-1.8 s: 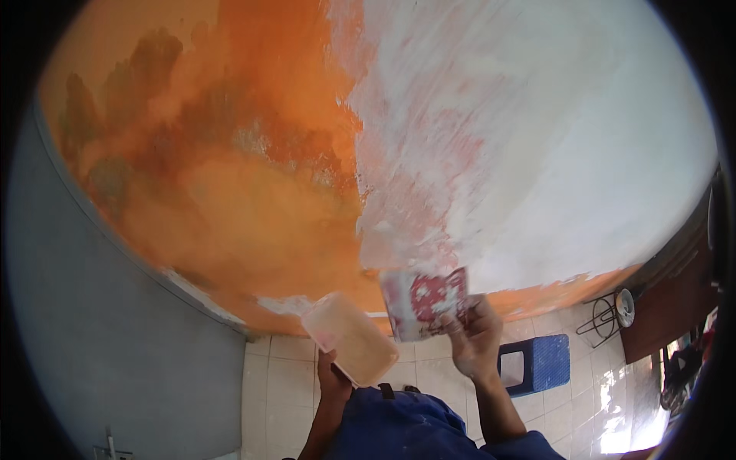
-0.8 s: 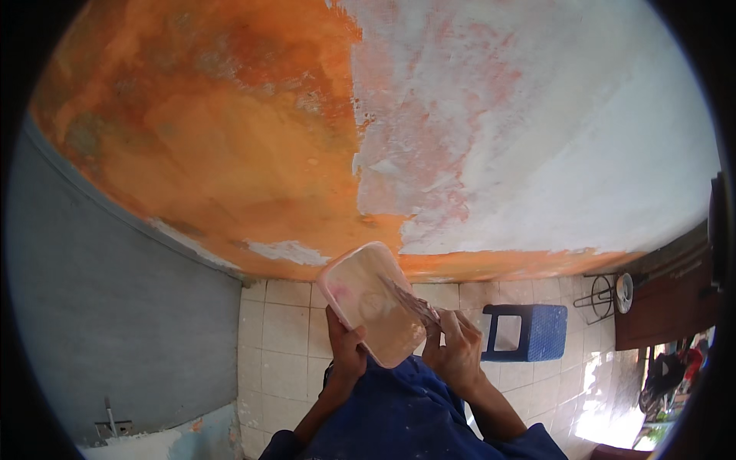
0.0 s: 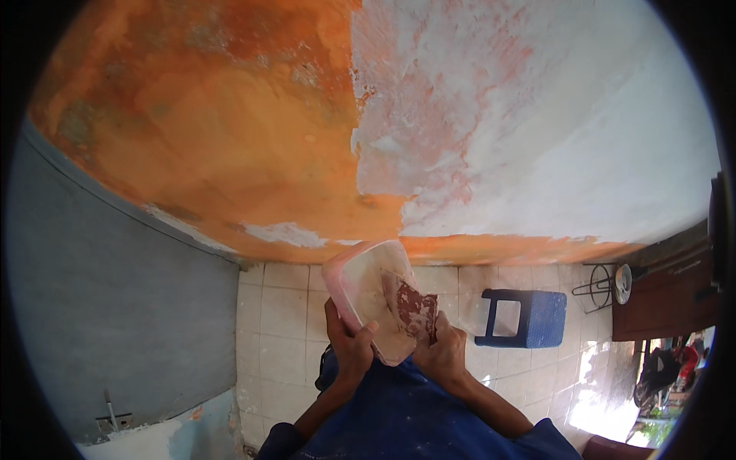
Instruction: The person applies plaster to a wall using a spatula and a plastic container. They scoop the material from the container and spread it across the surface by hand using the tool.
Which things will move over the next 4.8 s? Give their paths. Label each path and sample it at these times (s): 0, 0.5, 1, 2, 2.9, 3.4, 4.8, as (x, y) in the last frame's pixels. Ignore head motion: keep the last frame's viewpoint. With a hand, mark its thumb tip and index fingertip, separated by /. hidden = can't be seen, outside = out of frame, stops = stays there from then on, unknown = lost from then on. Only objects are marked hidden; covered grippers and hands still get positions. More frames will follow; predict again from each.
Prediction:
pink plastic container: (370, 300) (372, 295) (375, 300) (377, 298) (371, 293) (377, 284) (316, 271)
red plaster spatula: (412, 307) (403, 315) (422, 303) (402, 295) (431, 283) (429, 270) (421, 242)
left hand: (373, 326)/(349, 293) (375, 322)/(351, 292) (365, 321)/(356, 286) (357, 310)/(360, 286) (352, 306)/(355, 282) (358, 291)/(363, 279) (297, 275)/(310, 263)
right hand: (420, 326)/(425, 324) (410, 337)/(417, 335) (429, 326)/(440, 326) (421, 308)/(425, 308) (430, 309)/(430, 295) (429, 286)/(426, 274) (414, 250)/(415, 240)

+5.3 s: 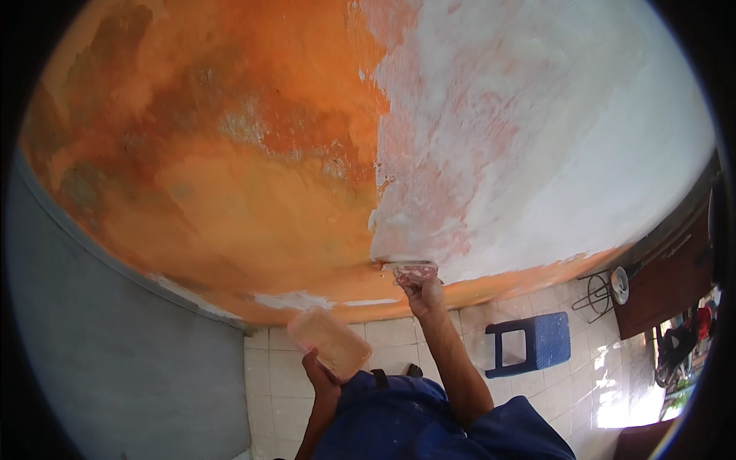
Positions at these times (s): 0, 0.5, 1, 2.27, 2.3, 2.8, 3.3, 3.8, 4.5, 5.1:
red plaster spatula: (411, 273) (417, 292) (404, 262) (402, 296) (399, 297) (404, 264) (394, 279) (403, 276) (444, 249) (420, 278)
left hand: (314, 350)/(322, 337) (315, 357)/(322, 344) (312, 360)/(319, 347) (311, 359)/(317, 345) (311, 359)/(316, 346) (311, 358)/(319, 345) (315, 358)/(321, 346) (305, 363)/(313, 348) (308, 361)/(314, 346) (315, 358)/(322, 345)
right hand: (412, 273)/(411, 265) (412, 303)/(412, 292) (409, 256)/(403, 251) (400, 303)/(396, 295) (396, 302)/(393, 295) (407, 271)/(401, 260) (387, 283)/(383, 279) (399, 296)/(398, 281) (447, 250)/(439, 247) (416, 276)/(414, 277)

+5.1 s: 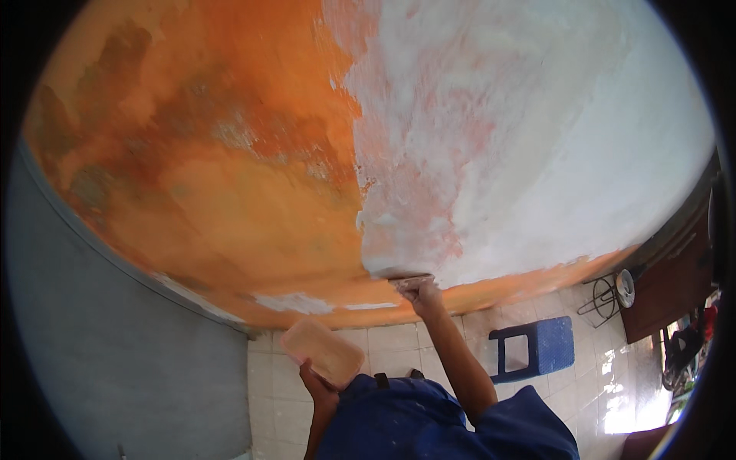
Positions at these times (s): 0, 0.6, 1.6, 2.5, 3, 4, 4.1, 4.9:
red plaster spatula: (412, 282) (429, 287) (402, 301) (384, 276) (395, 310) (423, 302) (421, 282) (436, 285)
right hand: (408, 279)/(406, 281) (427, 299)/(424, 287) (400, 297)/(396, 294) (385, 272)/(381, 273) (392, 317)/(390, 311) (421, 303)/(415, 300) (421, 285)/(418, 280) (437, 288)/(433, 286)

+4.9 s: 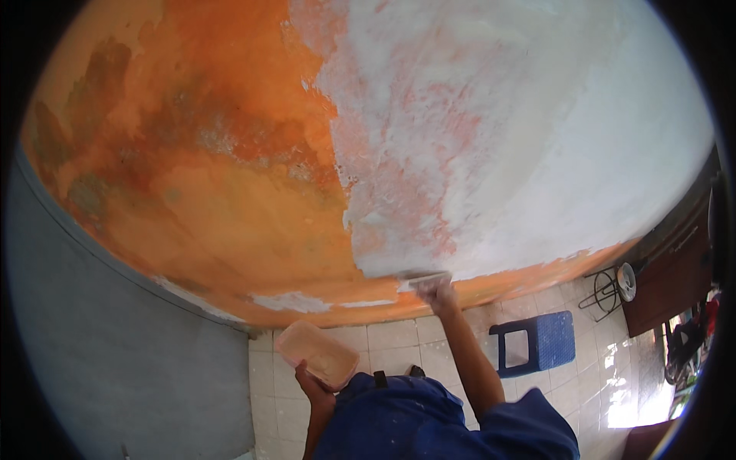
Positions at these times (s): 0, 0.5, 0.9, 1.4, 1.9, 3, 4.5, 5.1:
pink plastic container: (317, 354) (321, 355) (325, 354) (321, 360) (316, 368) (317, 370) (331, 352) (324, 362)
red plaster spatula: (429, 282) (450, 273) (435, 274) (426, 317) (415, 291) (403, 290) (454, 264) (429, 296)
left hand: (303, 362)/(309, 348) (308, 362)/(313, 349) (310, 361)/(317, 349) (307, 366)/(314, 355) (302, 375)/(309, 361) (301, 379)/(309, 367) (320, 357)/(324, 345) (311, 368)/(315, 357)
right hand: (430, 285)/(426, 283) (453, 288)/(451, 275) (433, 272)/(427, 270) (426, 314)/(422, 309) (415, 290)/(410, 286) (401, 288)/(395, 283) (460, 272)/(457, 262) (426, 300)/(422, 292)

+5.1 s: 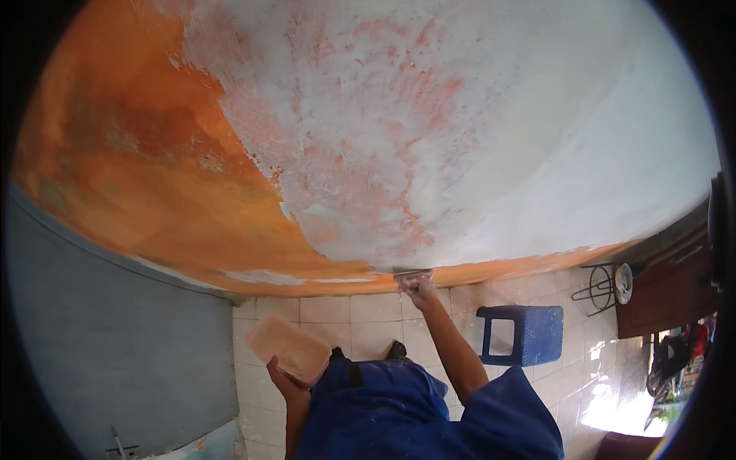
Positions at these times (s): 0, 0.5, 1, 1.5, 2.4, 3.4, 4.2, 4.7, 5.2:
pink plastic container: (289, 350) (284, 351) (284, 351) (286, 348) (288, 346) (282, 347) (281, 349) (281, 347) (274, 349)
red plaster spatula: (414, 278) (432, 268) (422, 262) (429, 294) (433, 300) (421, 306) (412, 261) (391, 303) (392, 277)
left hand: (273, 356)/(281, 341) (268, 357)/(278, 340) (269, 359)/(277, 343) (271, 357)/(281, 341) (272, 353)/(282, 339) (268, 353)/(278, 338) (265, 355)/(276, 341) (267, 354)/(275, 340) (258, 354)/(268, 339)
right hand: (410, 282)/(407, 273) (437, 282)/(435, 267) (423, 262)/(415, 256) (430, 299)/(427, 286) (434, 302)/(429, 293) (418, 310)/(413, 301) (421, 269)/(420, 253) (393, 308)/(389, 299) (389, 280)/(385, 271)

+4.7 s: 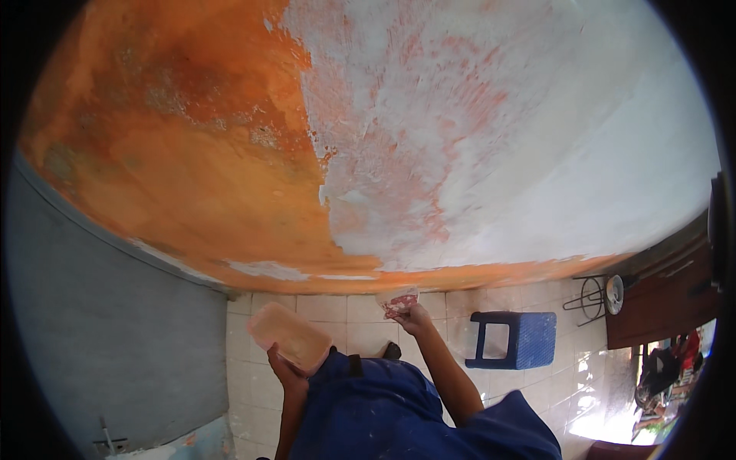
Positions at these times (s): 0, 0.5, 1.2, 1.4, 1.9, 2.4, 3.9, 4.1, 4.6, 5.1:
red plaster spatula: (398, 301) (401, 275) (391, 282) (391, 278) (404, 303) (411, 279) (437, 266) (408, 296) (413, 275) (408, 294)
left hand: (274, 344)/(282, 331) (267, 344)/(276, 330) (262, 343)/(270, 329) (261, 343)/(270, 329) (269, 338)/(278, 325) (269, 345)/(276, 331) (273, 341)/(280, 328) (273, 343)/(279, 329) (265, 357)/(272, 342) (267, 347)/(274, 333)
right hand: (399, 306)/(395, 297) (398, 278)/(394, 269) (388, 287)/(385, 278) (388, 283)/(387, 275) (400, 314)/(400, 302) (405, 285)/(406, 275) (438, 278)/(436, 264) (411, 297)/(405, 292) (410, 279)/(410, 269) (406, 302)/(405, 290)

